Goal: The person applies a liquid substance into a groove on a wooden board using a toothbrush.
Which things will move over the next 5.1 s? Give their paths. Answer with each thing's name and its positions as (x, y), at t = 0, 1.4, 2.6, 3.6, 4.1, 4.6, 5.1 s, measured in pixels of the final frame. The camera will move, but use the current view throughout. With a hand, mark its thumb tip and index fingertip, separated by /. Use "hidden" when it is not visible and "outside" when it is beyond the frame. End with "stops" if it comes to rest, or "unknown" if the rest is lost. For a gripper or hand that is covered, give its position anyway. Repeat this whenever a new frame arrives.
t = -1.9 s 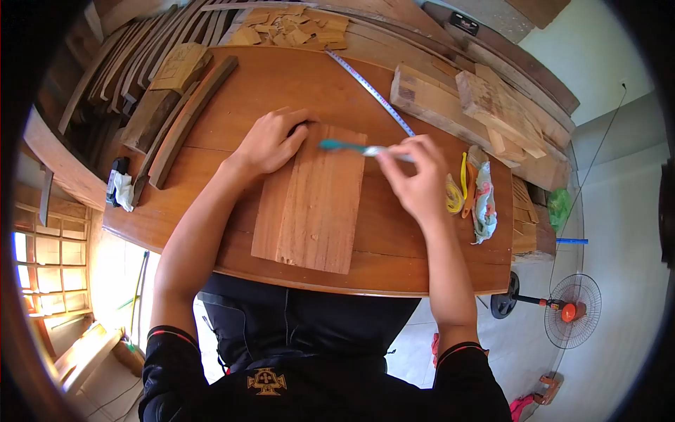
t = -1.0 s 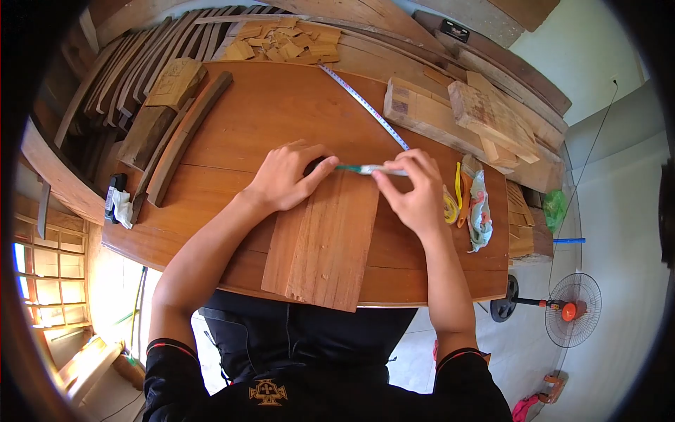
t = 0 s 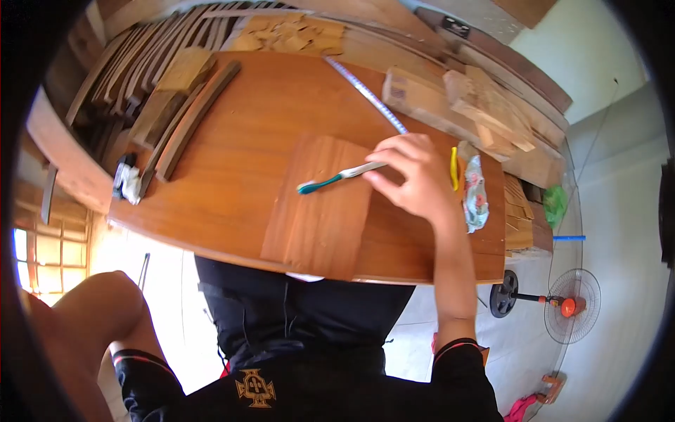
right hand: (369, 175)/(376, 162) (532, 403)/(554, 379) unknown

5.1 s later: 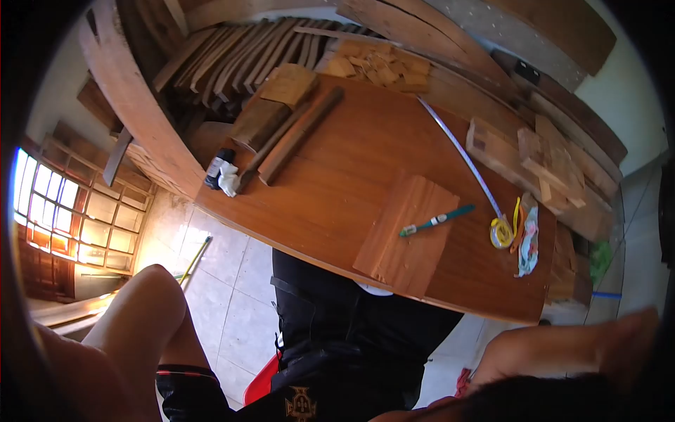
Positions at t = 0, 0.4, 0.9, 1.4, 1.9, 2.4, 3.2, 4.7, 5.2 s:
teal and white toothbrush: (438, 219) (442, 220) (443, 211) (438, 221) (464, 206) (442, 207) (455, 200) (448, 200) (441, 205)
grooved wooden board: (407, 235) (407, 235) (407, 235) (405, 235) (406, 236) (405, 236) (405, 238) (407, 227) (405, 218)

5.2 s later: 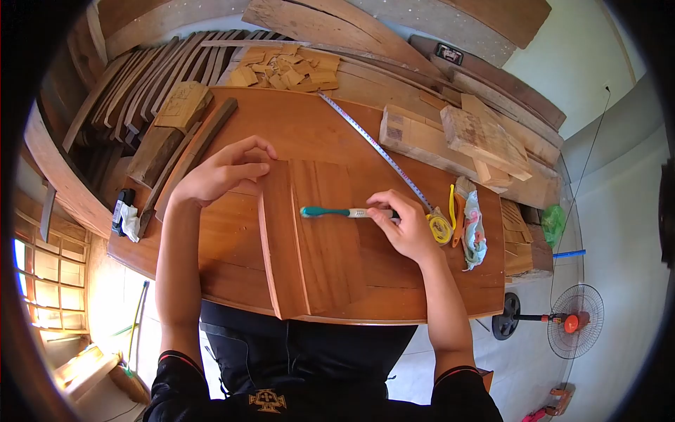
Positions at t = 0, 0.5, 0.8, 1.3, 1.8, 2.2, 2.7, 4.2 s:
teal and white toothbrush: (352, 213) (360, 199) (341, 217) (373, 183) (369, 183) (365, 185) (341, 208) (353, 198)
left hand: (264, 168)/(275, 157) (288, 160)/(292, 152) (306, 166)/(306, 157) (306, 168)/(308, 157) (302, 165)/(309, 159) (302, 166)/(312, 164) stops
right hand: (368, 212)/(374, 201) (378, 203)/(381, 192) (367, 214)/(366, 205) (388, 195)/(386, 186) (387, 198)/(384, 186) (385, 197)/(382, 185) (366, 216)/(362, 205) (376, 204)/(374, 197)

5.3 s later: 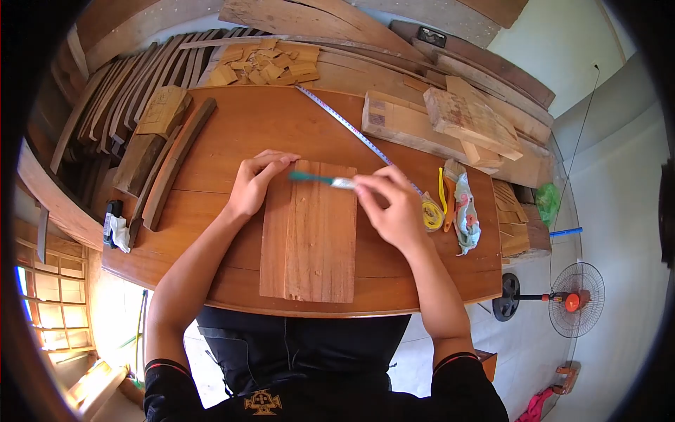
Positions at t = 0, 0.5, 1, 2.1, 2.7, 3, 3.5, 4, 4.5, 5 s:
teal and white toothbrush: (336, 181) (342, 172) (323, 207) (325, 205) (371, 172) (350, 191) (375, 174) (361, 181) (343, 207) (323, 219)
right hand: (359, 187)/(358, 179) (362, 185)/(364, 176) (347, 209)/(346, 199) (347, 206)/(353, 197) (386, 178)/(391, 173) (366, 195)/(371, 185) (384, 183)/(388, 175) (375, 188)/(380, 180) (359, 207)/(365, 196) (340, 218)/(345, 207)

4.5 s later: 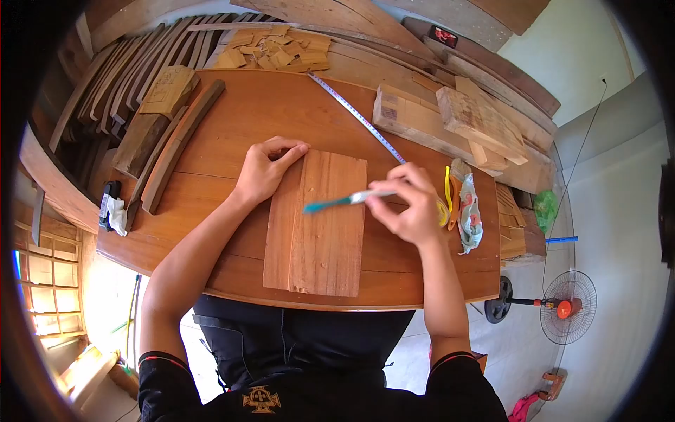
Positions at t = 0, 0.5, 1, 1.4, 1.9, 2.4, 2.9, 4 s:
teal and white toothbrush: (353, 198) (333, 209) (343, 198) (320, 219) (354, 177) (379, 168) (381, 169) (346, 194)
right hand: (370, 199)/(376, 188) (349, 210)/(356, 198) (361, 198)/(368, 190) (339, 220)/(342, 204) (368, 185)/(377, 177) (386, 176)/(394, 171) (389, 175)/(397, 172) (359, 198)/(367, 190)

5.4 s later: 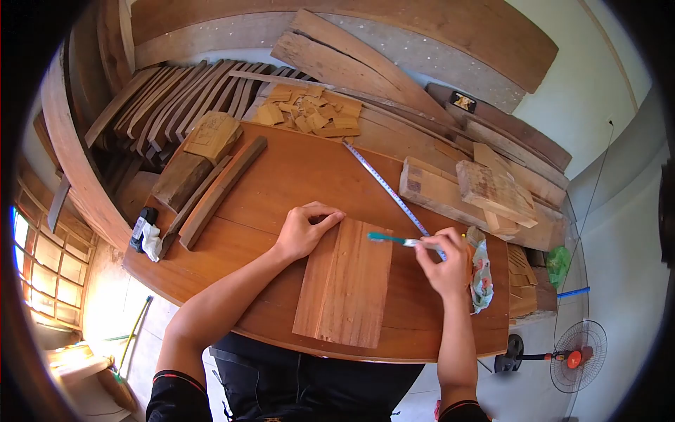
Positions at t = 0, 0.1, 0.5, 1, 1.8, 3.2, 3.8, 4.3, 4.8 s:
teal and white toothbrush: (408, 242) (378, 262) (399, 248) (369, 273) (402, 245) (381, 260) (384, 253) (405, 238) (387, 252)
right hand: (414, 249)/(422, 246) (391, 265)/(397, 259) (409, 251)/(417, 250) (380, 275)/(387, 268) (412, 247)/(417, 248) (392, 264)/(401, 260) (395, 258)/(404, 255) (411, 244)/(423, 246) (397, 256)/(409, 256)

